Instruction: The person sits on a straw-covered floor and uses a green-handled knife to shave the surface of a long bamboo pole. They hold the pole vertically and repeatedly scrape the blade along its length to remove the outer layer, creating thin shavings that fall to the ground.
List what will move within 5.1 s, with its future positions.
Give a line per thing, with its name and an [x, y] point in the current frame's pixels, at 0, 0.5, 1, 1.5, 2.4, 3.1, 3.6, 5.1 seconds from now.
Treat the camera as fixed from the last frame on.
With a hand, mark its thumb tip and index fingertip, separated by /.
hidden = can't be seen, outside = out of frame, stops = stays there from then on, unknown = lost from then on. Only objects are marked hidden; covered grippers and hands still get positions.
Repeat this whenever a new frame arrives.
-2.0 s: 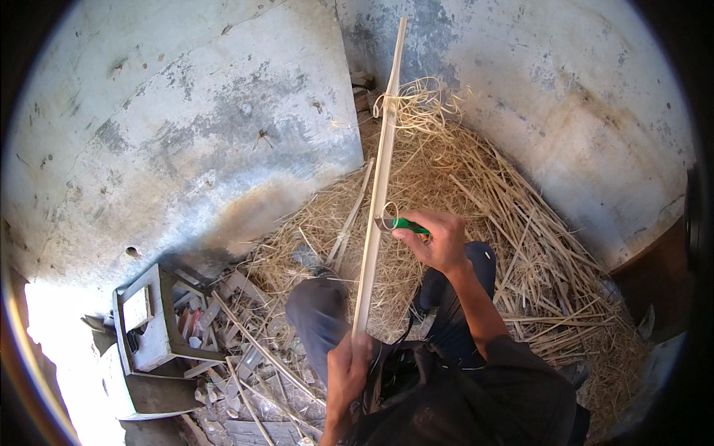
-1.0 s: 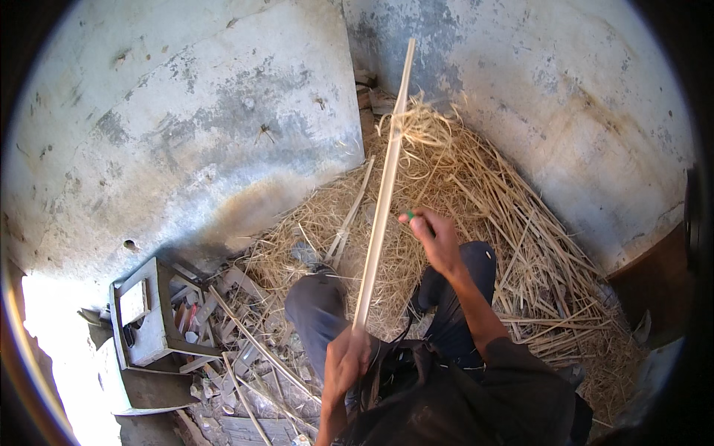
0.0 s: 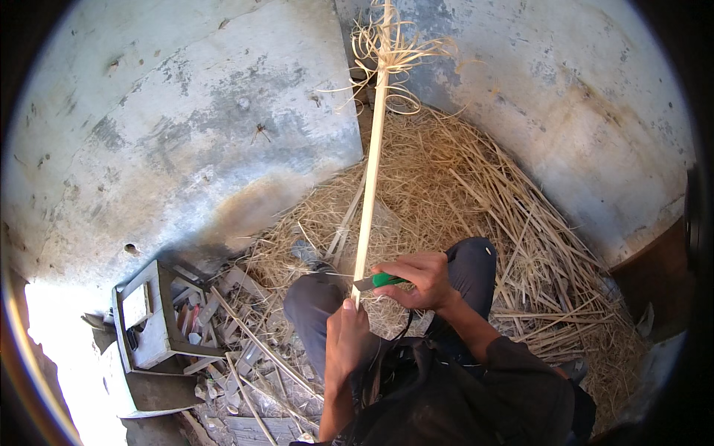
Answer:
long bamboo strip: [373, 162] [397, 182] [379, 166] [380, 165] [385, 179] [389, 208] [365, 174] [389, 167]
green-handled knife: [380, 280] [424, 203] [381, 281] [382, 277] [401, 225] [427, 161] [397, 246] [384, 264]
left hand: [345, 295]/[362, 320] [359, 324]/[368, 346] [347, 303]/[367, 327] [348, 308]/[366, 331] [349, 328]/[360, 352] [351, 341]/[359, 366] [341, 314]/[360, 320] [354, 315]/[367, 304]
right hand: [375, 290]/[380, 268] [412, 214]/[416, 200] [375, 294]/[379, 273] [377, 288]/[383, 266] [392, 236]/[399, 217] [417, 160]/[417, 160] [402, 237]/[383, 248] [377, 277]/[388, 254]

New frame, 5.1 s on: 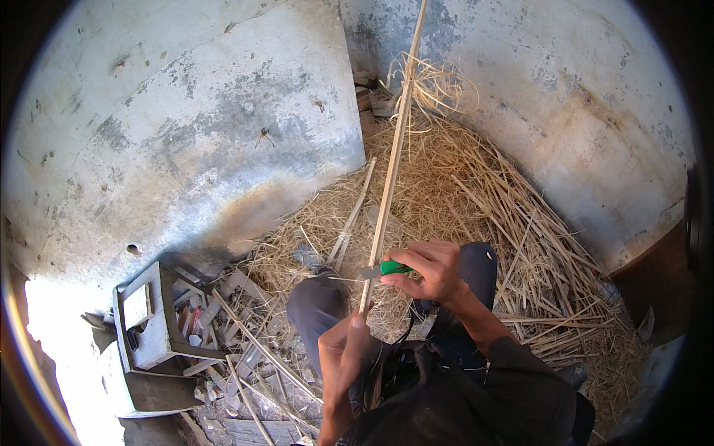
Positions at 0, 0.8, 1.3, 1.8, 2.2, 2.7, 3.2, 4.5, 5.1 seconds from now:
long bamboo strip: [393, 173] [390, 171] [390, 171] [426, 217] [383, 179] [391, 169] [386, 165] [382, 154] [395, 170]
green-handled knife: [387, 268] [385, 264] [386, 267] [450, 184] [404, 248] [401, 256] [390, 275] [380, 293] [399, 258]
left hand: [357, 318]/[369, 307] [354, 322]/[366, 314] [354, 326]/[367, 319] [368, 350]/[378, 355] [350, 330]/[368, 323] [368, 315]/[378, 307] [357, 308]/[367, 328] [347, 304]/[359, 334] [356, 319]/[360, 347]
right hand: [380, 280]/[391, 258] [378, 276]/[389, 255] [379, 277]/[392, 257] [442, 185]/[446, 182] [392, 257]/[402, 245] [378, 270]/[384, 267] [380, 285]/[384, 270] [374, 303]/[380, 282] [391, 268]/[396, 251]

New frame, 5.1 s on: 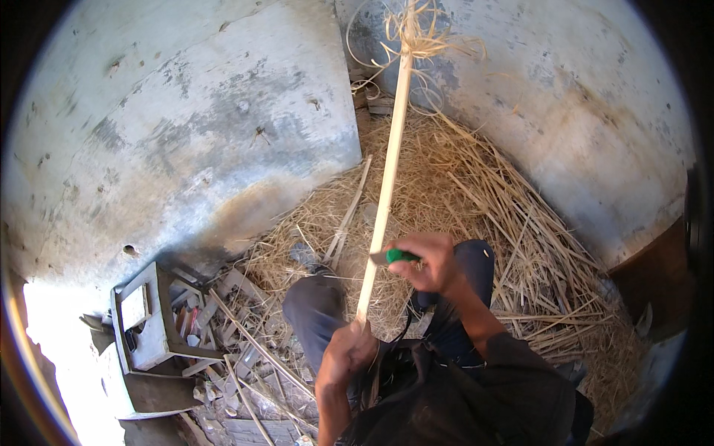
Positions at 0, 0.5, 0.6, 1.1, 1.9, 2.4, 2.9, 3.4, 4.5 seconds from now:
long bamboo strip: [390, 167] [379, 156] [376, 156] [397, 167] [383, 164] [384, 167] [400, 188] [401, 172] [386, 164]
green-handled knife: [395, 256] [380, 278] [379, 277] [413, 230] [378, 287] [384, 277] [419, 217] [406, 243] [385, 273]
left hand: [353, 318]/[357, 346] [345, 305]/[355, 337] [345, 308]/[356, 340] [351, 321]/[357, 348] [355, 311]/[361, 338] [353, 319]/[359, 346] [359, 346]/[366, 367] [364, 326]/[363, 335] [356, 301]/[369, 317]
right hand: [387, 266]/[392, 249] [370, 293]/[378, 272] [373, 288]/[382, 267] [403, 240]/[410, 226] [370, 299]/[378, 279] [376, 289]/[384, 269] [410, 224]/[414, 212] [378, 257]/[377, 243] [377, 286]/[385, 263]

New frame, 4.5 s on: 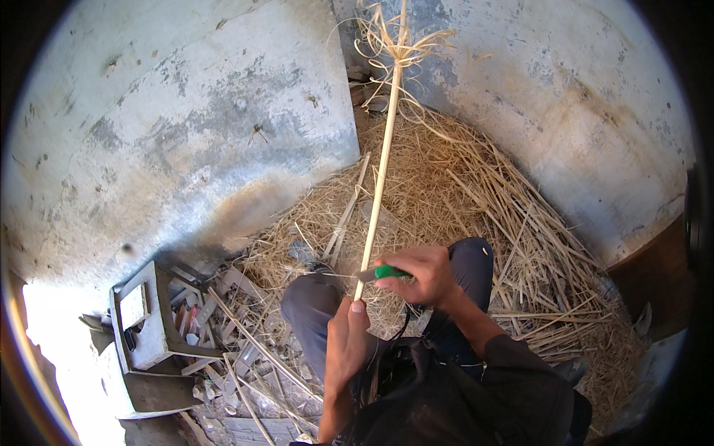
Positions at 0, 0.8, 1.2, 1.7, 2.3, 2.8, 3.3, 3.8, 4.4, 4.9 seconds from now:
long bamboo strip: [384, 162] [406, 172] [389, 161] [386, 159] [389, 162] [388, 165] [384, 188] [386, 163] stops
green-handled knife: [383, 272] [416, 218] [387, 277] [379, 281] [385, 270] [385, 271] [427, 208] [376, 284] [400, 245] [379, 287]
left hand: [354, 300]/[367, 316] [367, 320]/[370, 332] [360, 301]/[366, 313] [358, 301]/[367, 312] [358, 305]/[364, 319] [359, 309]/[361, 320] [352, 329]/[353, 337] [355, 306]/[362, 317] [355, 310]/[362, 327] [362, 306]/[365, 314]
right hand: [375, 285]/[383, 262] [409, 221]/[414, 213] [379, 285]/[384, 268] [373, 294]/[381, 273] [377, 282]/[387, 262] [379, 282]/[388, 262] [418, 213]/[422, 208] [370, 296]/[379, 276] [389, 257]/[396, 242] [374, 299]/[382, 280]

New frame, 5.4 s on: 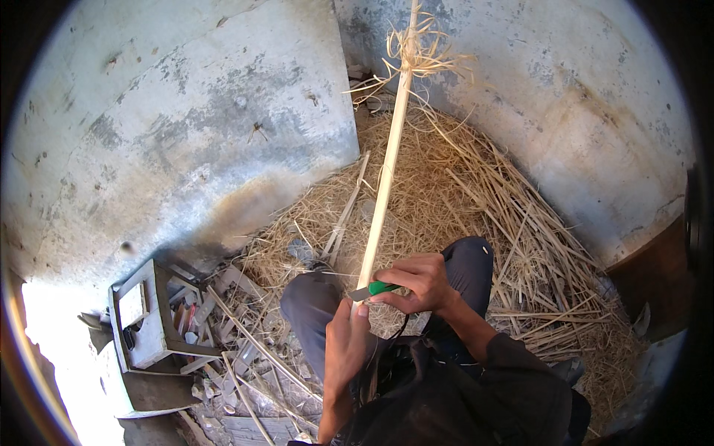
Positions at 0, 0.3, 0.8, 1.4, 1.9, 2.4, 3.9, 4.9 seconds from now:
long bamboo strip: [389, 162] [398, 176] [393, 168] [389, 173] [392, 202] [384, 219] [383, 166] [396, 190]
green-handled knife: [376, 289] [422, 218] [391, 261] [390, 259] [414, 203] [416, 179] [381, 273] [416, 213]
left hand: [360, 304]/[370, 304] [366, 322]/[370, 334] [362, 315]/[363, 329] [357, 322]/[356, 332] [358, 342]/[358, 354] [355, 352]/[354, 367] [359, 307]/[364, 317] [366, 335]/[369, 349]
right hand: [371, 299]/[381, 280] [409, 231]/[413, 218] [384, 273]/[391, 254] [383, 271]/[391, 251] [407, 211]/[412, 197] [409, 185]/[411, 176] [374, 285]/[381, 265] [406, 221]/[412, 209]

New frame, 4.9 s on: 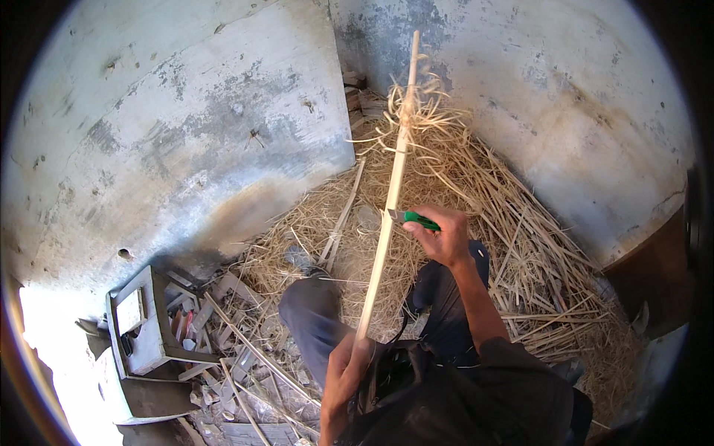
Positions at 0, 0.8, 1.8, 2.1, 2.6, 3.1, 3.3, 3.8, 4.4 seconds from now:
long bamboo strip: [393, 195] [396, 224] [393, 178] [385, 172] [383, 168] [381, 168] [377, 170] [387, 184] [370, 171]
green-handled knife: [413, 217] [438, 186] [406, 234] [379, 279] [374, 287] [375, 284] [381, 266] [403, 226] [377, 285]
left hand: [365, 339]/[367, 352] [360, 351]/[364, 358] [362, 317]/[366, 313] [355, 306]/[352, 293] [358, 305]/[353, 290] [357, 307]/[354, 294] [354, 310]/[356, 300] [359, 329]/[356, 318] [352, 315]/[361, 302]
right hand: [403, 225]/[409, 214] [427, 182]/[427, 177] [394, 244]/[391, 233] [375, 290]/[378, 273] [372, 298]/[372, 277] [373, 294]/[375, 272] [378, 276]/[380, 256] [396, 235]/[399, 219] [374, 295]/[374, 274]

